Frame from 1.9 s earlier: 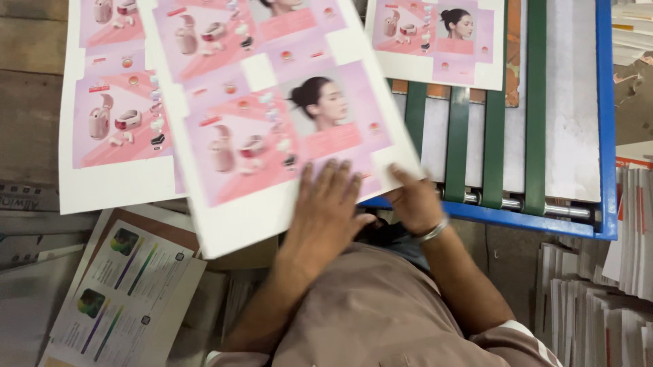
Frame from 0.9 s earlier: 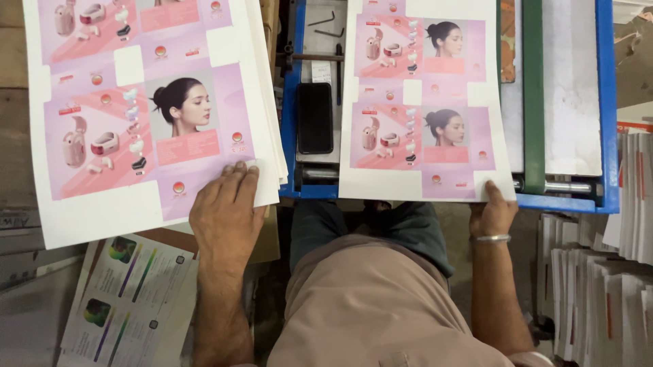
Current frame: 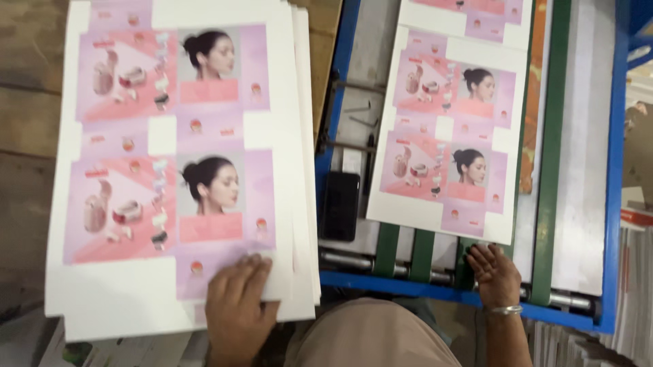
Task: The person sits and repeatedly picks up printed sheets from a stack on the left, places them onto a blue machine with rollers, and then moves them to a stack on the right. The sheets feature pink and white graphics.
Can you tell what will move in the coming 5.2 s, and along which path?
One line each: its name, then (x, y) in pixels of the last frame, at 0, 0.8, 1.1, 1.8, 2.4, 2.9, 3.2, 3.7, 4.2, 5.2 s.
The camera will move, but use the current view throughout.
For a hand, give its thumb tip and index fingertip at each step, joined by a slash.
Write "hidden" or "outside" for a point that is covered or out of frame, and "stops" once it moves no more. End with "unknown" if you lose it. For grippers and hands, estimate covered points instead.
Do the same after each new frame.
pink printed sheet: (171, 143) (192, 136) (272, 127) (465, 165) (474, 140) (516, 120) (518, 108) (518, 108) (518, 108) hidden
pink printed sheet: hidden (116, 220) (116, 220) (189, 138) (197, 143) (199, 140) (204, 138) (284, 137) (431, 121) (448, 121)
pink printed sheet: hidden hidden hidden hidden hidden hidden hidden (134, 143) (205, 120) (210, 120)
left hand: (274, 293)/(265, 260) (342, 258)/(331, 228) (349, 268)/(341, 240) (269, 263)/(264, 237) (262, 255)/(259, 237) (259, 258)/(261, 236) (261, 266)/(261, 234) (368, 249)/(367, 214) (294, 252)/(283, 214) (278, 248)/(282, 223)
right hand: (503, 249)/(490, 244) (349, 260)/(333, 239) (412, 206)/(402, 200) (517, 253)/(521, 246) (493, 204)/(495, 206) (490, 183)/(483, 182) (484, 177)/(478, 174) (392, 240)/(378, 216) (509, 201)/(515, 186) (501, 202)/(502, 199)

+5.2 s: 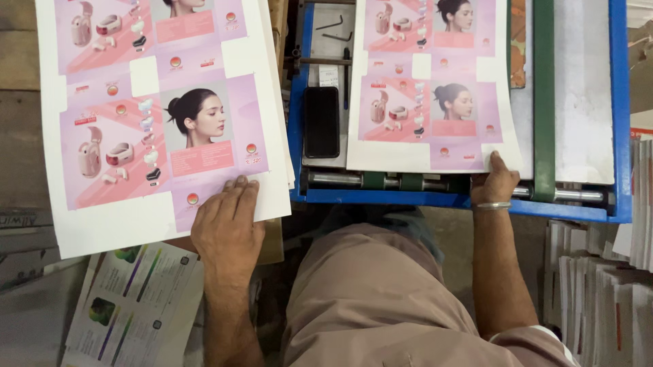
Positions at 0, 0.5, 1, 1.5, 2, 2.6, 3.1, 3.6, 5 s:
pink printed sheet: (431, 66) (430, 29) (430, 8) (430, 8) hidden hidden hidden hidden hidden
pink printed sheet: (158, 76) (149, 78) (125, 84) (246, 76) (448, 52) (424, 96) (433, 49) (434, 22) hidden
pink printed sheet: hidden hidden hidden (80, 98) (141, 75) (141, 81) (148, 84) (158, 90) (448, 76)
left hand: (251, 209)/(251, 184) (247, 209)/(247, 183) (215, 216)/(207, 185) (361, 238)/(344, 195) (258, 203)/(243, 172) (243, 215)/(239, 179) (240, 219)/(242, 185) (246, 224)/(243, 187) (254, 195)/(247, 178)
right hand: (495, 153)/(496, 151) (488, 132)/(480, 132) (457, 147)/(448, 142) (393, 170)/(381, 158) (522, 147)/(531, 135) (496, 188)/(501, 178) (492, 132)/(489, 132) (487, 121)/(478, 122) (513, 169)/(524, 155)

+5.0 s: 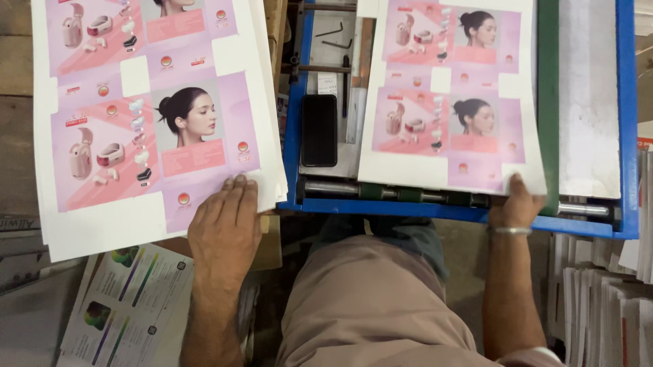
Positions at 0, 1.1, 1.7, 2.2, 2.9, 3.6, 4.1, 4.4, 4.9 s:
pink printed sheet: (452, 82) (434, 46) (420, 18) (420, 18) hidden hidden hidden hidden hidden
pink printed sheet: (151, 76) (151, 83) (242, 72) (405, 59) (432, 117) (432, 65) (432, 36) (432, 21) (432, 21)
pink printed sheet: hidden hidden (69, 97) (132, 73) (149, 73) (152, 74) (150, 77) (142, 77) (254, 90)
left hand: (257, 198)/(251, 181) (251, 204)/(250, 181) (368, 226)/(357, 177) (270, 196)/(252, 159) (250, 201)/(239, 171) (252, 208)/(241, 179) (251, 207)/(242, 179) (220, 219)/(220, 177) (358, 230)/(339, 182)
right hand: (515, 174)/(526, 161) (497, 153)/(489, 153) (382, 200)/(362, 179) (501, 159)/(505, 143) (503, 217)/(508, 205) (499, 154)/(493, 147) (489, 133)/(478, 136) (472, 144)/(467, 140) (387, 177)/(379, 158)

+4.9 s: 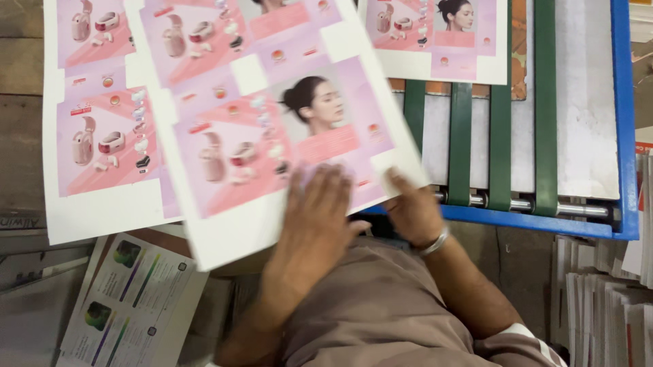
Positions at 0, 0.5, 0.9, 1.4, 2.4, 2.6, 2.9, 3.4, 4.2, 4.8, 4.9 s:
pink printed sheet: (265, 80) (455, 61) (438, 103) (437, 67) (437, 17) (437, 17) (437, 17) hidden hidden hidden hidden
pink printed sheet: (102, 92) (151, 62) (161, 63) (160, 67) (149, 69) (222, 73) (309, 73) (452, 78) (433, 71) (435, 32) (437, 27)
pink printed sheet: hidden hidden hidden hidden hidden (70, 96) (70, 96) (148, 57) (154, 57) stops
left hand: (365, 224)/(346, 177) (264, 199)/(250, 159) (260, 191)/(253, 165) (263, 197)/(254, 169) (211, 202)/(213, 171) (332, 202)/(331, 169) (329, 221)/(303, 170) (269, 192)/(245, 154) (259, 182)/(247, 167) (253, 202)/(241, 168) (249, 204)/(240, 169)
right hand: (392, 173)/(385, 155) (527, 155)/(539, 144) (503, 206)/(510, 195) (499, 158)/(506, 156) (447, 141)/(437, 135) (372, 202)/(355, 187) (434, 153)/(431, 144) (520, 172)/(529, 158) (499, 161)/(509, 160) (489, 136)/(480, 137) (487, 133)/(480, 134)

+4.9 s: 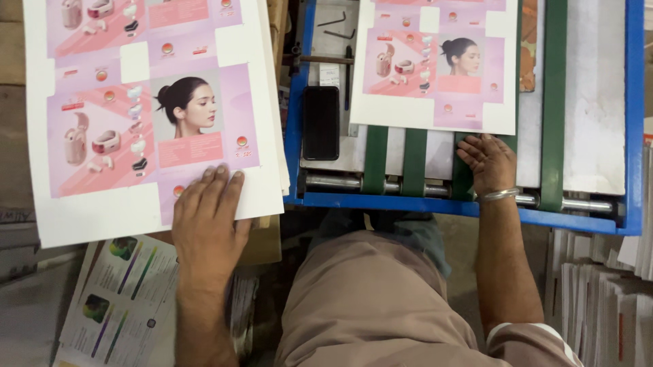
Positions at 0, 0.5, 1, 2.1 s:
pink printed sheet: (149, 63) (227, 73) (414, 58) (435, 70)
pink printed sheet: hidden (57, 93) (129, 82) (149, 61)
left hand: (247, 210)/(237, 175) (346, 198)/(344, 164) (276, 197)/(246, 152) (268, 193)/(254, 176)
right hand: (487, 136)/(479, 136) (375, 195)/(358, 168) (508, 156)/(521, 142) (497, 160)/(507, 153)

